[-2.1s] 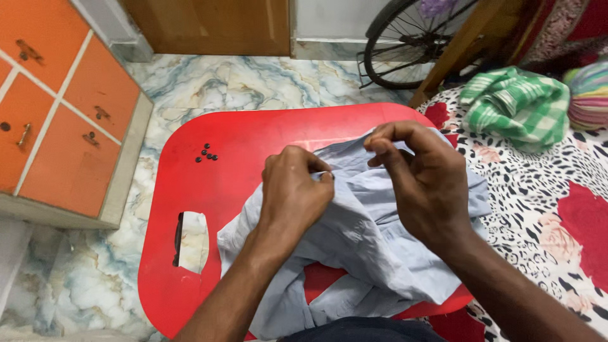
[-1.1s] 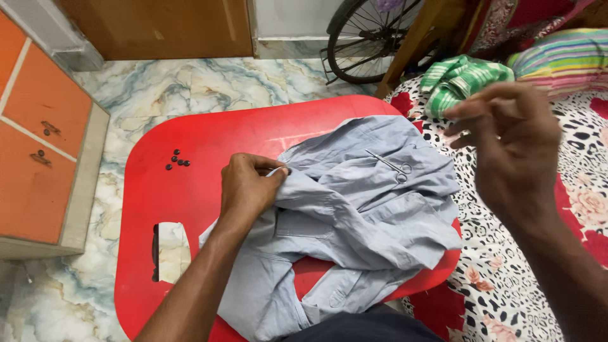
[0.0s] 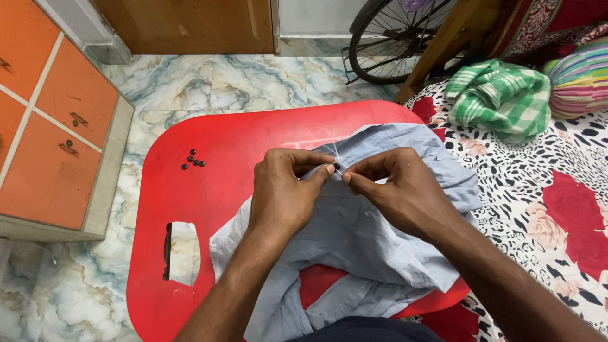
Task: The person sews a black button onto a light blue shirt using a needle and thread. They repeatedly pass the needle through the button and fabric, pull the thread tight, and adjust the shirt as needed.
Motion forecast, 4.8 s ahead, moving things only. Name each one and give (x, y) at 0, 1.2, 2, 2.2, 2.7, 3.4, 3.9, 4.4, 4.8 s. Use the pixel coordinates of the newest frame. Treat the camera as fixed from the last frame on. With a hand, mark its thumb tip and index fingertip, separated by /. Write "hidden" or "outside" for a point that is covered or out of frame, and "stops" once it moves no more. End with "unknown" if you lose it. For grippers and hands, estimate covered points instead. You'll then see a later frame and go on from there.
light blue shirt: (351, 233) (353, 230) (345, 236) (357, 240) (377, 215) (341, 225) stops
black button: (336, 167) hidden hidden hidden (390, 257) (349, 169) (341, 166) stops
needle with white thread: (340, 172) (349, 167) (338, 139) (350, 119) hidden hidden (343, 154) (346, 155) (348, 156)
left hand: (331, 168)/(329, 162) (335, 180)/(340, 173) (332, 188)/(339, 184) (345, 210)/(348, 216) (374, 258)/(390, 250) (341, 172)/(344, 168) (335, 166)/(341, 164) (334, 171)/(339, 169) (337, 171)/(342, 167)
right hand: (345, 179)/(348, 179) (350, 175)/(362, 160) (337, 148)/(341, 158) (349, 126)/(351, 137) (402, 139)/(385, 145) (341, 180)/(328, 172) (353, 179)/(337, 171) stops

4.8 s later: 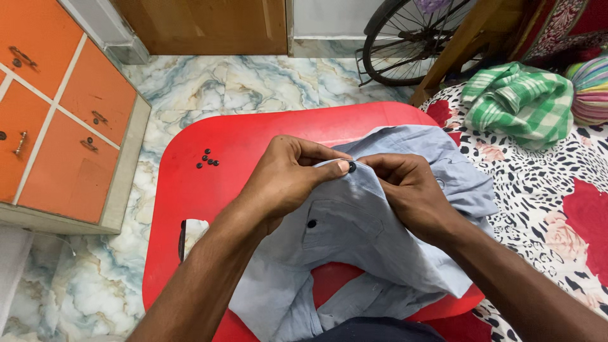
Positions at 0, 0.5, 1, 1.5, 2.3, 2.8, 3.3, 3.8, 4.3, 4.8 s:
black button: (351, 167) (359, 166) (357, 165) (359, 168) (360, 167) (362, 168) (362, 165) (354, 161) (329, 175) (324, 177)
needle with white thread: (358, 154) (361, 155) (361, 154) (362, 161) (356, 156) (361, 158) (366, 160) (355, 155) (353, 160) (352, 165)
left hand: (346, 167)/(351, 164) (354, 169)/(357, 162) (352, 168)/(355, 161) (352, 169)/(356, 165) (354, 169)/(359, 163) (355, 169)/(359, 164) (356, 168)/(358, 163) (348, 161)/(350, 156) (324, 174)/(322, 168) (319, 176)/(318, 172)
right hand: (363, 173)/(346, 169) (370, 173)/(356, 169) (368, 173)/(355, 167) (371, 182)/(355, 179) (377, 182)/(361, 174) (373, 177)/(360, 171) (371, 176)/(358, 171) (366, 163)/(360, 153) (492, 74)/(483, 72) (536, 69)/(526, 76)

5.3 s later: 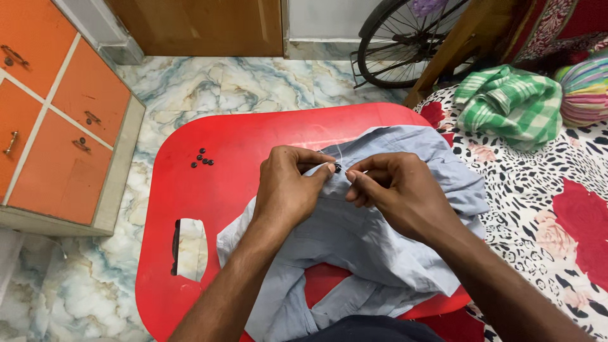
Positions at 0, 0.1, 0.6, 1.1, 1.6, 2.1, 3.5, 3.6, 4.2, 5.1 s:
black button: (337, 168) (338, 168) (341, 172) hidden hidden hidden hidden hidden (363, 210) (365, 204)
needle with white thread: (344, 171) (343, 172) (343, 168) (344, 164) (349, 171) (352, 164) (345, 157) (345, 158) hidden hidden
left hand: (331, 166)/(330, 162) (331, 166)/(331, 161) (335, 169)/(333, 165) (335, 168)/(336, 163) (339, 172)/(341, 165) (343, 171)/(346, 168) (342, 185)/(346, 177) (340, 187)/(346, 176) (356, 212)/(363, 206) (349, 208)/(359, 206)
right hand: (351, 176)/(346, 180) (351, 177)/(346, 180) (348, 177)/(347, 182) (342, 169)/(336, 178) (347, 184)/(347, 197) (348, 178)/(344, 187) (343, 162)/(352, 174) (345, 159)/(354, 166) (366, 150)/(363, 165) (429, 135)/(416, 145)

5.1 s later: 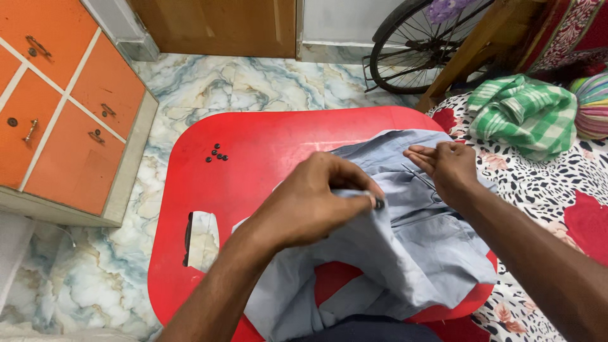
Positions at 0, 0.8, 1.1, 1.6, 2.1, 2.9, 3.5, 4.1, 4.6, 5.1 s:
light blue shirt: (372, 233) (360, 229) stops
black button: (379, 203) (353, 173) (353, 173) (354, 172) (355, 173) (354, 169) (358, 171) (353, 167) (353, 168) (361, 169)
needle with white thread: hidden hidden hidden (353, 159) (357, 160) (362, 158) (370, 154) hidden hidden hidden
left hand: (364, 206)/(373, 205) (345, 171)/(348, 167) (345, 172)/(350, 169) (347, 172)/(351, 166) (349, 174)/(352, 168) (348, 170)/(355, 164) (350, 174)/(355, 167) (342, 170)/(352, 163) (341, 172)/(351, 164) (350, 173)/(355, 161)
right hand: (440, 142)/(427, 150) (363, 188)/(347, 179) (365, 188)/(350, 181) (366, 187)/(351, 180) (368, 184)/(352, 177) (369, 189)/(354, 178) (372, 189)/(356, 180) (376, 184)/(367, 176) (377, 178)/(368, 168) (382, 183)/(373, 177)

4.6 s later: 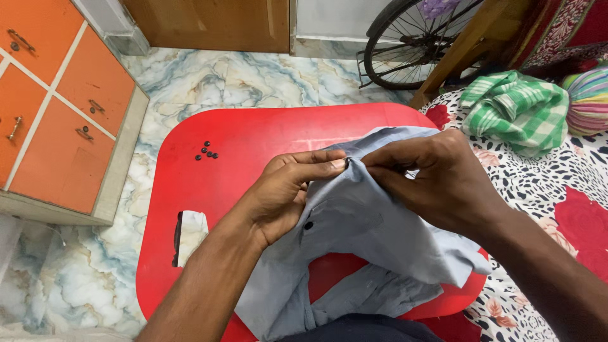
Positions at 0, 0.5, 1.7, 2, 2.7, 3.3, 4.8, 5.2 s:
black button: (347, 163) (355, 165) (364, 162) (364, 163) (369, 161) (366, 164) (364, 163) (362, 162)
left hand: (335, 167)/(345, 159) (344, 168)/(349, 156) (358, 163)/(345, 147) (358, 162)/(346, 148) (360, 163)/(341, 146) (358, 164)/(343, 146) (351, 167)/(367, 157) (350, 167)/(364, 157)
right hand: (371, 174)/(362, 163) (377, 179)/(368, 173) (378, 182)/(366, 165) (378, 182)/(368, 164) (380, 175)/(371, 163) (381, 172)/(378, 138) (389, 180)/(396, 164) (391, 179)/(399, 161)

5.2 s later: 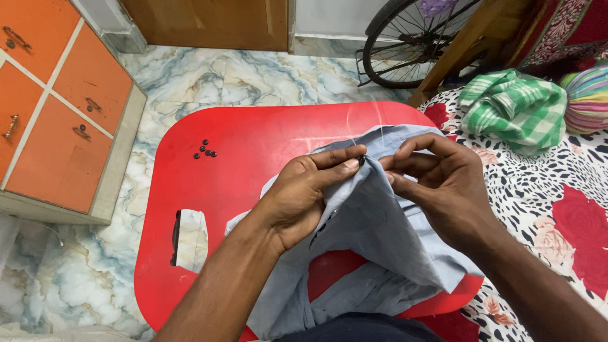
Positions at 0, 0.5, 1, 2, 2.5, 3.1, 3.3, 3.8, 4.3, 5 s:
needle with white thread: (380, 147) (381, 152) (378, 147) (373, 156) (373, 156) (373, 156) (370, 157) (367, 163) (368, 161) (367, 155)
left hand: (350, 165)/(364, 155) (349, 165)/(363, 156) (352, 163)/(362, 154) (362, 166)/(352, 140) (365, 170)/(354, 143) (358, 165)/(355, 160) (369, 171)/(362, 164) (365, 170)/(361, 159) (365, 167)/(360, 156) (357, 168)/(360, 155)
right hand: (390, 177)/(398, 159) (390, 169)/(403, 152) (387, 167)/(399, 146) (389, 176)/(400, 143) (392, 175)/(410, 145) (388, 179)/(403, 153) (386, 176)/(398, 152) (383, 175)/(396, 163) (384, 176)/(397, 158) (385, 171)/(404, 152)

